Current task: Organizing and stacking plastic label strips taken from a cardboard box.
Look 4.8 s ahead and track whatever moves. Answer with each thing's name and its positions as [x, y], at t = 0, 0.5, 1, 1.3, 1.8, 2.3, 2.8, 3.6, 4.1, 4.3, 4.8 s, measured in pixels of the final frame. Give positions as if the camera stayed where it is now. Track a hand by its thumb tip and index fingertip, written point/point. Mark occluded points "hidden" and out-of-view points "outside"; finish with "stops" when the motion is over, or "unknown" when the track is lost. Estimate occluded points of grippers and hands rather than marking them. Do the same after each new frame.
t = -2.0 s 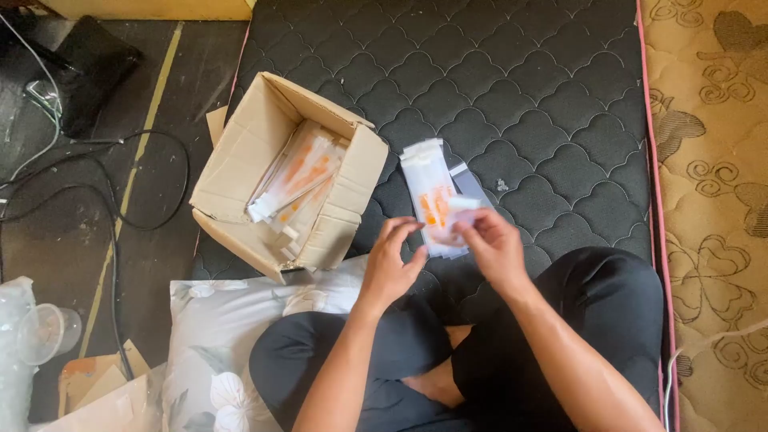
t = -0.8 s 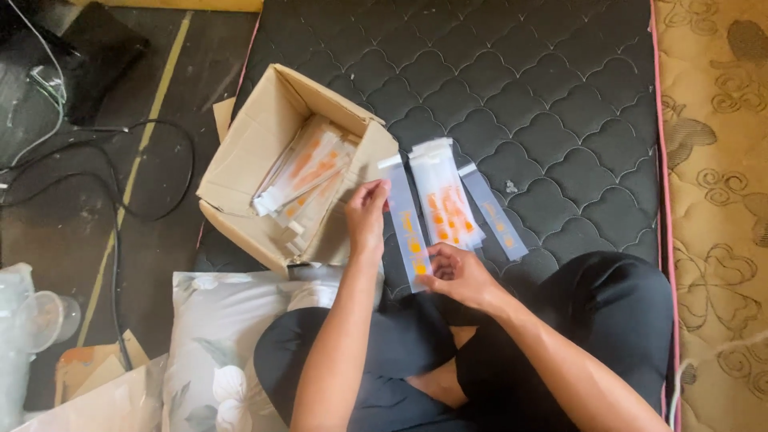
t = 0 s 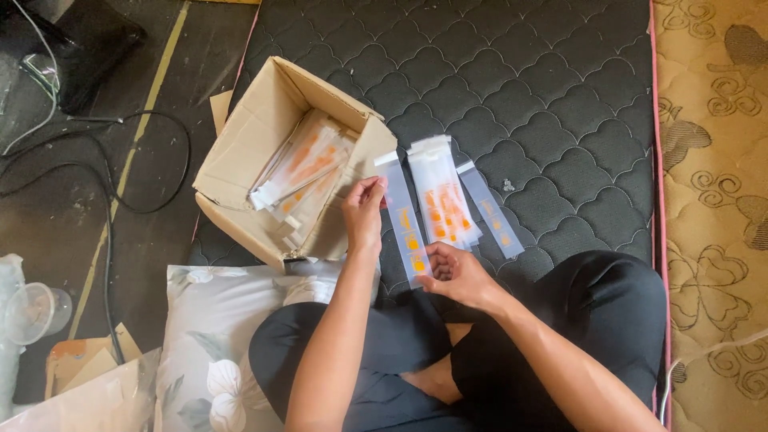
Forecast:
translucent plastic label strip with orange print: [404, 221] [408, 225] [450, 238] [449, 225] [418, 244] [404, 238] [405, 238] [404, 219] [506, 212] [482, 217] [475, 204]
left hand: [384, 180]/[382, 177] [389, 189]/[380, 180] [438, 254]/[440, 237] [437, 224]/[439, 204] [406, 191]/[403, 193] [389, 184]/[387, 186] [391, 185]/[388, 186] [367, 185]/[366, 182] [458, 229]/[452, 226] [446, 221]/[443, 223] [408, 208]/[416, 216]
right hand: [419, 283]/[416, 258] [422, 273]/[427, 271] [463, 231]/[459, 231] [475, 223]/[449, 218] [441, 244]/[423, 243] [424, 269]/[422, 288] [422, 269]/[422, 288] [448, 256]/[448, 236] [463, 219]/[460, 232] [469, 220]/[467, 229] [504, 203]/[501, 202]

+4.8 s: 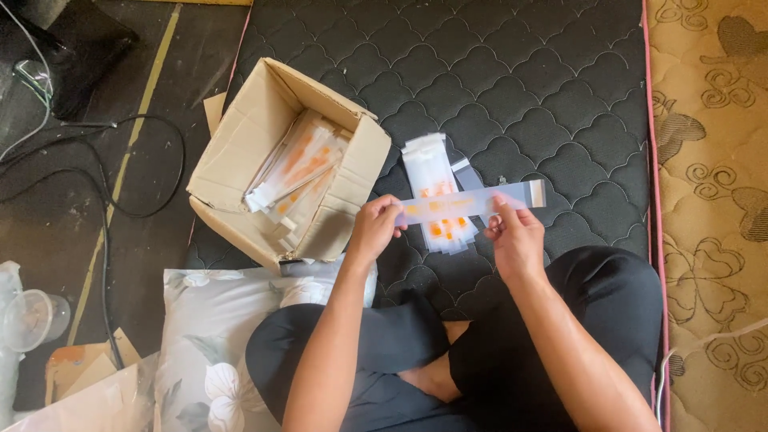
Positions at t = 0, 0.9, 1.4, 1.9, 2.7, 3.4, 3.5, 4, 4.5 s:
translucent plastic label strip with orange print: [468, 203] [457, 196] [456, 196] [475, 210] [425, 235] [404, 230] stops
left hand: [401, 208]/[409, 215] [385, 193]/[388, 191] [385, 192]/[387, 191] [409, 227]/[410, 225] [404, 194]/[404, 194] [388, 184]/[387, 183] stops
right hand: [497, 200]/[494, 199] [503, 197]/[504, 196] [502, 198]/[504, 199] [508, 195]/[506, 194] [425, 251]/[426, 252] [408, 296]/[404, 298] stops

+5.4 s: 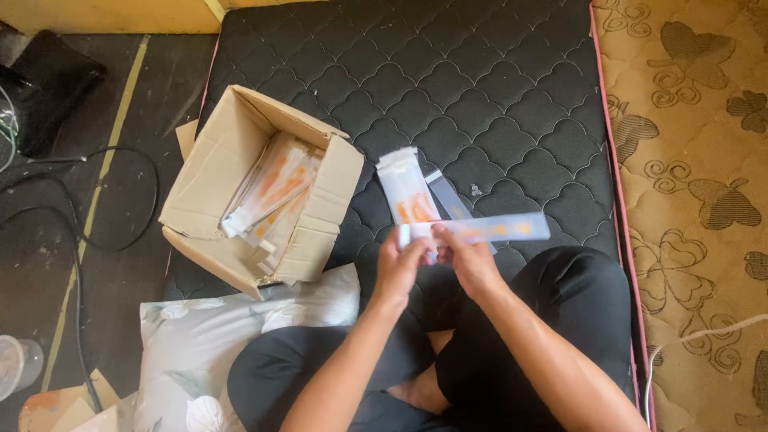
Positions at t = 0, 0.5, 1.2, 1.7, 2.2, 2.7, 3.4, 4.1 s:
translucent plastic label strip with orange print: [474, 230] [389, 209] [394, 210] [388, 210] [389, 209] [404, 210] [417, 274] [388, 228]
left hand: [434, 241]/[426, 236] [346, 226]/[341, 225] [343, 223]/[342, 226] [337, 224]/[335, 228] [336, 223]/[335, 226] [360, 239]/[359, 239] [396, 243]/[395, 243] [360, 181]/[359, 182]
right hand: [433, 228]/[430, 232] [432, 194]/[434, 194] [439, 200]/[441, 197] [439, 200]/[442, 200] [440, 198]/[442, 198] [455, 191]/[454, 190] [402, 242]/[404, 236] [398, 257]/[399, 247]

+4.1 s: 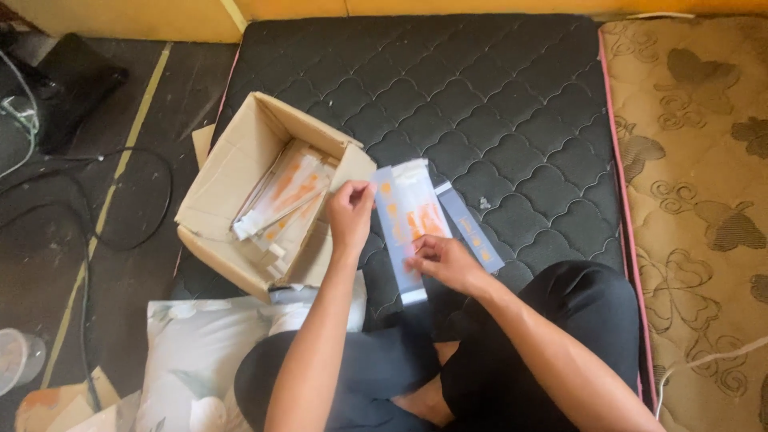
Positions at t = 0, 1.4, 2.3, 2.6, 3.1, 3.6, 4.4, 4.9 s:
translucent plastic label strip with orange print: [398, 235] [386, 247] [416, 245] [413, 238] [384, 233] [385, 232] [397, 242] [408, 230]
left hand: [373, 188]/[373, 189] [363, 199]/[363, 195] [390, 231]/[402, 207] [396, 216]/[397, 213] [364, 203]/[365, 202] [366, 202]/[366, 201] [379, 222]/[380, 222] [391, 213]/[391, 212]
right hand: [408, 264]/[409, 255] [397, 288]/[396, 286] [423, 234]/[416, 228] [421, 229]/[409, 220] [406, 275]/[392, 269] [409, 294]/[398, 292] [413, 288]/[419, 293] [418, 281]/[421, 275]

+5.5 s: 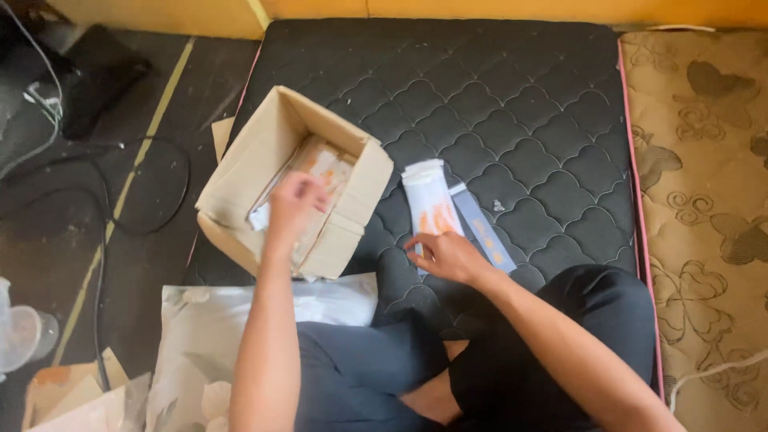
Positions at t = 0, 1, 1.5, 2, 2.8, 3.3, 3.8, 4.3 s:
translucent plastic label strip with orange print: hidden [300, 215] [284, 200] [286, 191] [414, 228] [438, 231] [420, 218] [414, 215]
left hand: [317, 185]/[322, 184] [289, 223]/[298, 223] [265, 204]/[258, 195] [260, 197]/[238, 164] [356, 209]/[350, 183] [391, 224]/[387, 223] [362, 220]/[362, 224] [360, 220]/[363, 225]
right hand: [412, 258]/[411, 248] [316, 206]/[316, 207] [292, 195]/[299, 190] [282, 186]/[275, 180] [385, 215]/[380, 239] [437, 232]/[437, 231] [472, 212]/[471, 208] [469, 208]/[469, 205]

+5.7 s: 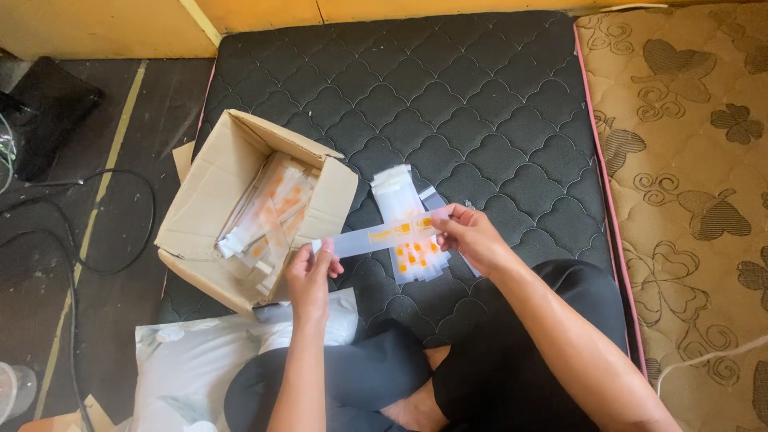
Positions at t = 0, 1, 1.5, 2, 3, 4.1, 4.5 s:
translucent plastic label strip with orange print: [382, 235] [407, 250] [387, 266] [385, 270] [385, 268] [443, 236] [422, 226]
left hand: [330, 244]/[332, 247] [388, 231]/[393, 230] [363, 211]/[366, 212] [361, 217]/[362, 217] [360, 215]/[362, 214] [401, 260]/[396, 259] [362, 248]/[358, 251]
right hand: [433, 222]/[433, 220] [406, 251]/[406, 237] [398, 298]/[398, 294] [396, 303]/[397, 301] [399, 304]/[400, 299] [400, 254]/[401, 251] [422, 221]/[425, 223]

